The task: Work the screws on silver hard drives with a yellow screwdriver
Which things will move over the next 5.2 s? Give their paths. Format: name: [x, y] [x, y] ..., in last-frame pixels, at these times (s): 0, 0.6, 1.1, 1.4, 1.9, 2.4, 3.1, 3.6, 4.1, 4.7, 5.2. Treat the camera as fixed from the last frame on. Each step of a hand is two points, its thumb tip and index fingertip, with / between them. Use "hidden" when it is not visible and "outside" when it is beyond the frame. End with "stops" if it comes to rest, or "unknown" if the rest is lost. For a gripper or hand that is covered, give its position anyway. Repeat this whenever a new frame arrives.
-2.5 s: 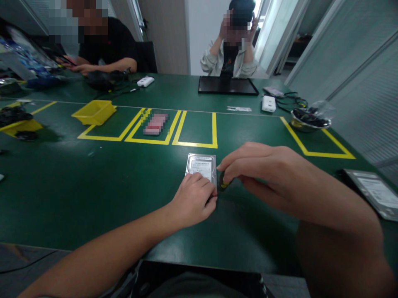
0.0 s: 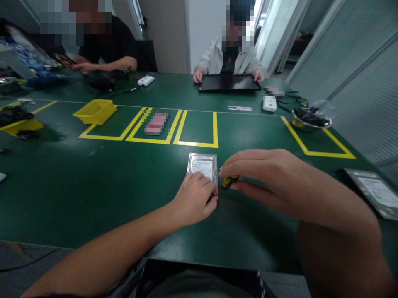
right hand: [234, 183]/[224, 185] [233, 181]/[223, 184] [237, 180]/[218, 186] [241, 179]/[223, 191] [239, 181]/[229, 195] [240, 179]/[219, 182] [236, 180]/[223, 178] [236, 181]/[227, 182] [240, 185]/[223, 191] [235, 181]/[226, 183] [226, 180]/[230, 182]

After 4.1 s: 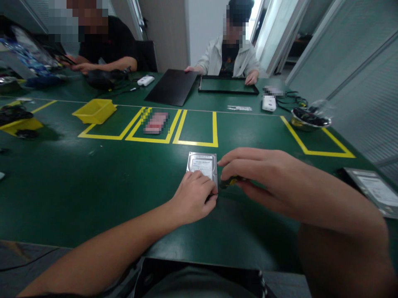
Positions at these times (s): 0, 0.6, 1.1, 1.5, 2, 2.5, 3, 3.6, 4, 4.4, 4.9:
right hand: [239, 182]/[222, 187] [235, 178]/[226, 180] [226, 177]/[230, 179] [229, 179]/[226, 183] [234, 179]/[228, 176] [232, 177]/[239, 175] [232, 179]/[235, 178] [233, 180]/[222, 182] [230, 180]/[234, 180] [228, 180]/[236, 179] [226, 182]/[234, 179]

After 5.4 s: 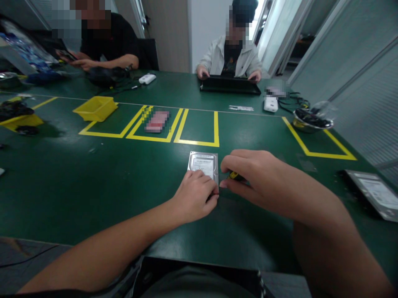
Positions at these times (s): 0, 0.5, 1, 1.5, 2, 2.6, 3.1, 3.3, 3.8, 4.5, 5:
silver hard drive with white label: [203, 172] [202, 172] [200, 172] [200, 173] [201, 172] [201, 174] [200, 175] [202, 174] [206, 175] [205, 175] [195, 177]
yellow and black screwdriver: [233, 175] [248, 160] [235, 152] [226, 147] [227, 149] [226, 149] [227, 154] stops
left hand: [217, 195]/[213, 194] [215, 196]/[214, 195] [214, 196]/[212, 195] [213, 197]/[211, 196] [214, 196]/[211, 196] [215, 195]/[211, 196] [215, 195]/[211, 195] [216, 195]/[212, 195] [218, 179]/[212, 150] [226, 181]/[224, 143] [208, 183]/[206, 146]
right hand: [229, 180]/[232, 181] [245, 162]/[248, 162] [227, 149]/[225, 148] [225, 152]/[227, 147] [226, 154]/[228, 150] [225, 155]/[227, 151] [225, 170]/[226, 161] [229, 176]/[227, 164] [232, 176]/[233, 158] [232, 178]/[234, 159] [232, 179]/[234, 159]

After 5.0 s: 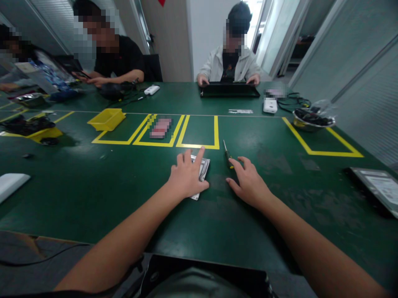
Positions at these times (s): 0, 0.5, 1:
silver hard drive with white label: [194, 176] [144, 182] [81, 183]
left hand: [206, 182]/[204, 148] [159, 187]/[146, 153] [96, 182]/[76, 157]

